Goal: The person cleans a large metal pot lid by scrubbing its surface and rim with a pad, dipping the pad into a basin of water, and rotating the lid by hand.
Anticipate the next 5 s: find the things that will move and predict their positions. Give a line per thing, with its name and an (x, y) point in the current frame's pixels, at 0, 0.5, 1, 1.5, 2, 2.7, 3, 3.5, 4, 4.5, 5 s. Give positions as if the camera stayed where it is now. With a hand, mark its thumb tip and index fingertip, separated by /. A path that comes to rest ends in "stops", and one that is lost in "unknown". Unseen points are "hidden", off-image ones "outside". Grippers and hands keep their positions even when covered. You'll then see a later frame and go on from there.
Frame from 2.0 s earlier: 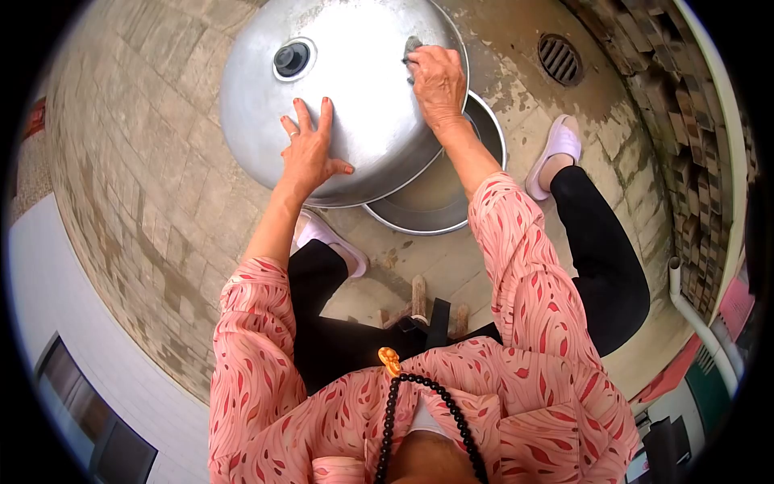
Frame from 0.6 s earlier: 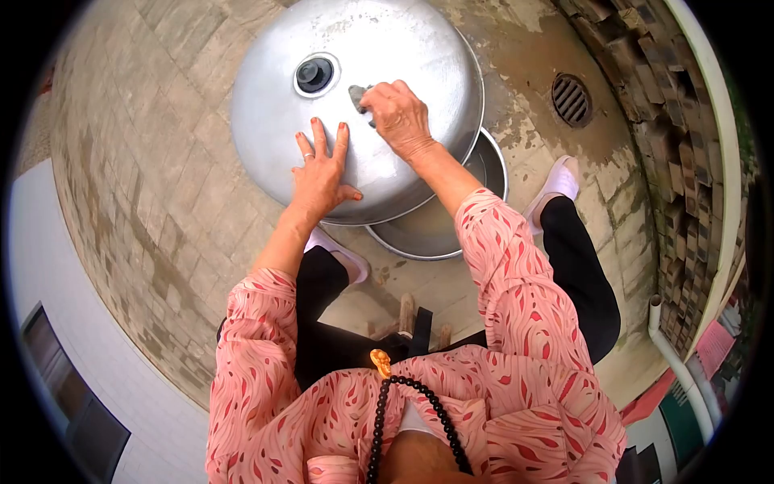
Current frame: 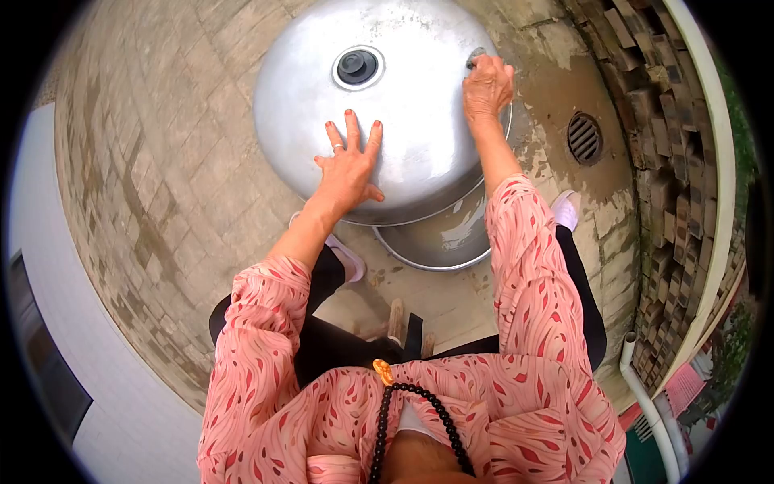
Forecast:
large domed metal pot lid with black knob: (379, 104) (393, 103) (405, 110) (413, 118) (412, 117) (411, 115) (412, 119) (414, 120) (418, 123) (413, 128) (409, 131)
small gray scouring pad: (476, 58) (435, 82) (445, 155) (457, 164) (472, 122) (443, 152) (495, 108) (505, 141) (502, 148) (484, 205) (452, 203)
right hand: (479, 65)/(472, 64) (437, 95)/(432, 93) (459, 163)/(456, 158) (459, 175)/(460, 172) (483, 126)/(477, 128) (452, 165)/(449, 162) (496, 118)/(498, 114) (498, 149)/(505, 146) (501, 154)/(503, 151) (475, 215)/(477, 207) (442, 207)/(454, 201)

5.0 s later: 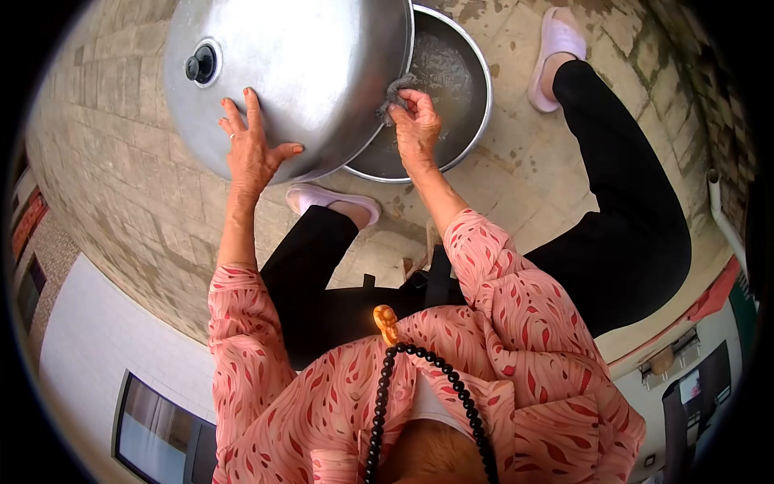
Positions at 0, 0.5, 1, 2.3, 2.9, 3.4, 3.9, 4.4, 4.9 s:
large domed metal pot lid with black knob: (287, 65) (288, 63) (285, 48) (283, 45) (283, 54) (288, 53) (283, 58) (274, 58) (240, 72)
small gray scouring pad: (398, 96) (369, 84) outside (410, 17) outside (429, 51) (409, 37) (352, 7) (256, 25)
left hand: (299, 149)/(249, 89) (299, 151)/(248, 91) (301, 153)/(246, 90) (274, 164)/(219, 98) (299, 152)/(260, 80) stops
right hand: (389, 107)/(398, 93) (367, 92)/(372, 83) outside (406, 21)/(407, 15) (406, 7)/outside (439, 70)/(433, 54) (401, 42)/(407, 30) (359, 26)/(359, 14) (283, 19)/(258, 16)

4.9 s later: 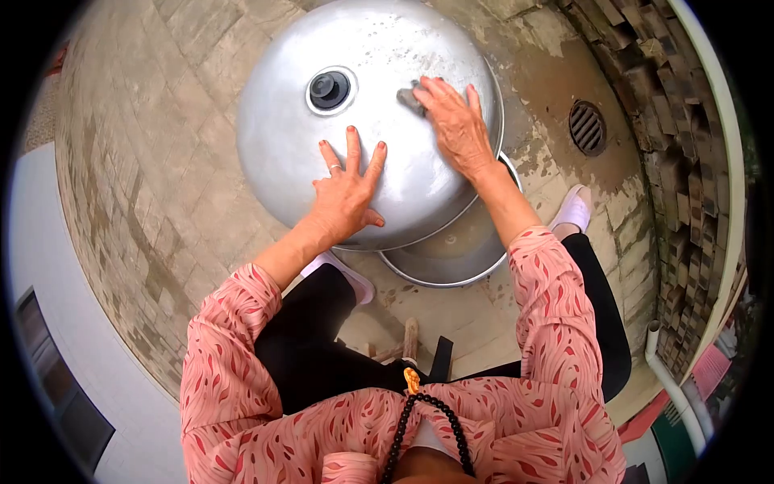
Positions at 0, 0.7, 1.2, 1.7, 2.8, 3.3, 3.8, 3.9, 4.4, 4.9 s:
large domed metal pot lid with black knob: (369, 122) (342, 121) (336, 122) (340, 123) (349, 133) (349, 130) (350, 127) (352, 128) stops
small gray scouring pad: (412, 98) (358, 113) (412, 16) (456, 38) (478, 156) (456, 108) (472, 80) (464, 113) (479, 96) (477, 70)
left hand: (371, 226)/(384, 147) (373, 222)/(379, 149) (375, 223)/(378, 152) (374, 222)/(377, 150) (371, 220)/(374, 151) stops
right hand: (435, 111)/(420, 93) (379, 124)/(359, 102) (414, 27)/(412, 14) (453, 52)/(453, 34) (478, 175)/(484, 154) (463, 133)/(466, 104) (469, 104)/(476, 79) (465, 137)/(471, 109) (478, 116)/(489, 94) (467, 99)/(483, 75)

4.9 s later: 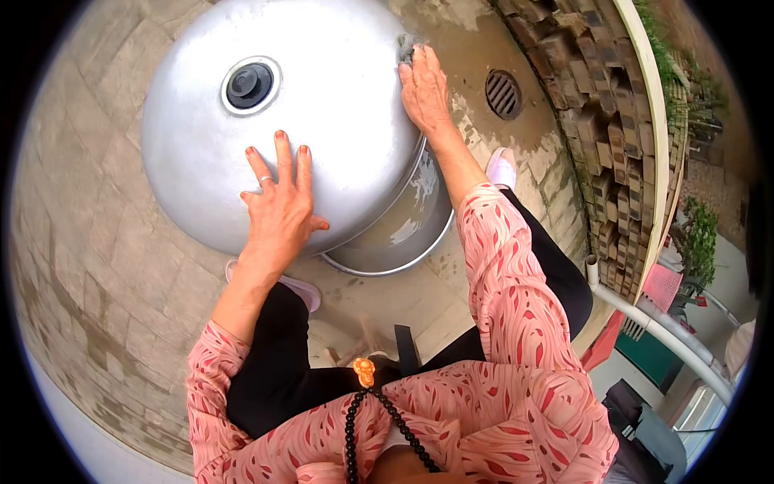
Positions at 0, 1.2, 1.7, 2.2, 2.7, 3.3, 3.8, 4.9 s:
large domed metal pot lid with black knob: (284, 123) (273, 124) (283, 134) (297, 133) (294, 133) (287, 132) (280, 132) (271, 133)
small gray scouring pad: (408, 50) (311, 96) (383, 105) (424, 161) (386, 148) (396, 89) (415, 76) (318, 118)
right hand: (398, 80)/(413, 54) (331, 114)/(314, 91) (397, 130)/(390, 102) (425, 178)/(428, 163) (396, 172)/(397, 145) (403, 112)/(404, 84) (414, 103)/(420, 77) (345, 129)/(321, 110)

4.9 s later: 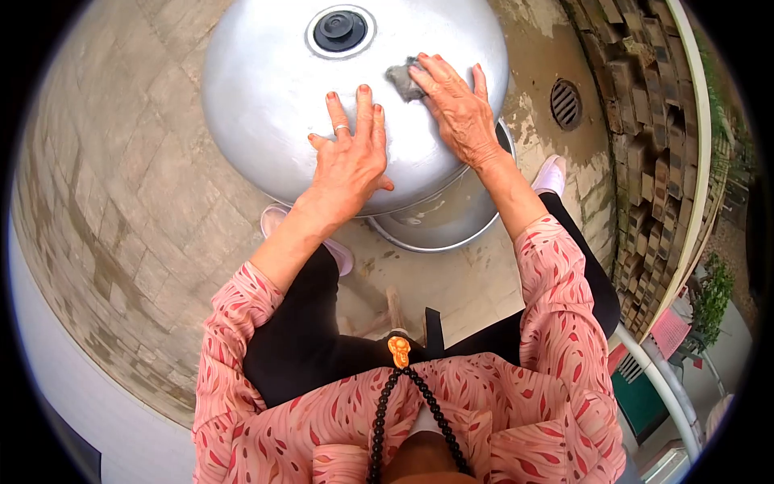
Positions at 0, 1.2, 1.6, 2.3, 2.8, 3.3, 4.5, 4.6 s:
large domed metal pot lid with black knob: (353, 82) (395, 78) (391, 80) (406, 90) (419, 91) stops
small gray scouring pad: (406, 79) (505, 110) (492, 128) (451, 200) (475, 176) (499, 88) (522, 93) (505, 101)
left hand: (384, 181)/(374, 110) (361, 45)/(329, 1) (355, 29)/(321, 18) (380, 41)/(364, 13) (399, 175)/(380, 93) (401, 177)/(380, 96) (392, 179)/(376, 98) (398, 177)/(378, 97)
right hand: (431, 96)/(412, 71) (494, 124)/(507, 109) (483, 138)/(493, 128) (443, 202)/(455, 195) (473, 176)/(477, 169) (509, 112)/(510, 86) (516, 112)/(521, 104) (513, 114)/(516, 108)

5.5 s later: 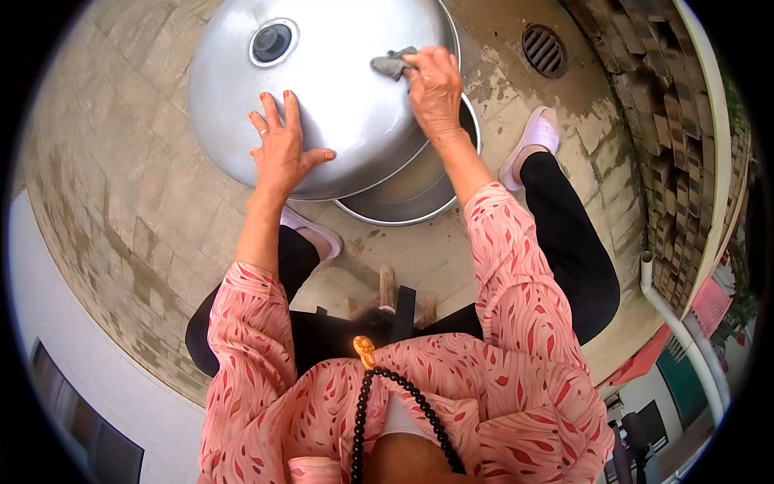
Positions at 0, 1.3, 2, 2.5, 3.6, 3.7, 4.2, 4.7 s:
large domed metal pot lid with black knob: (324, 79) (288, 77) (302, 89) (327, 91) (342, 91) stops
small gray scouring pad: (393, 64) outside (326, 131) (387, 99) (403, 137) (425, 147) (382, 155) (448, 142)
right hand: (413, 68)/(408, 59) (397, 9)/(397, 3) (346, 128)/(336, 123) (403, 109)/(398, 97) (405, 140)/(415, 137) (411, 152)/(420, 150) (382, 165)/(391, 162) (436, 147)/(443, 145)

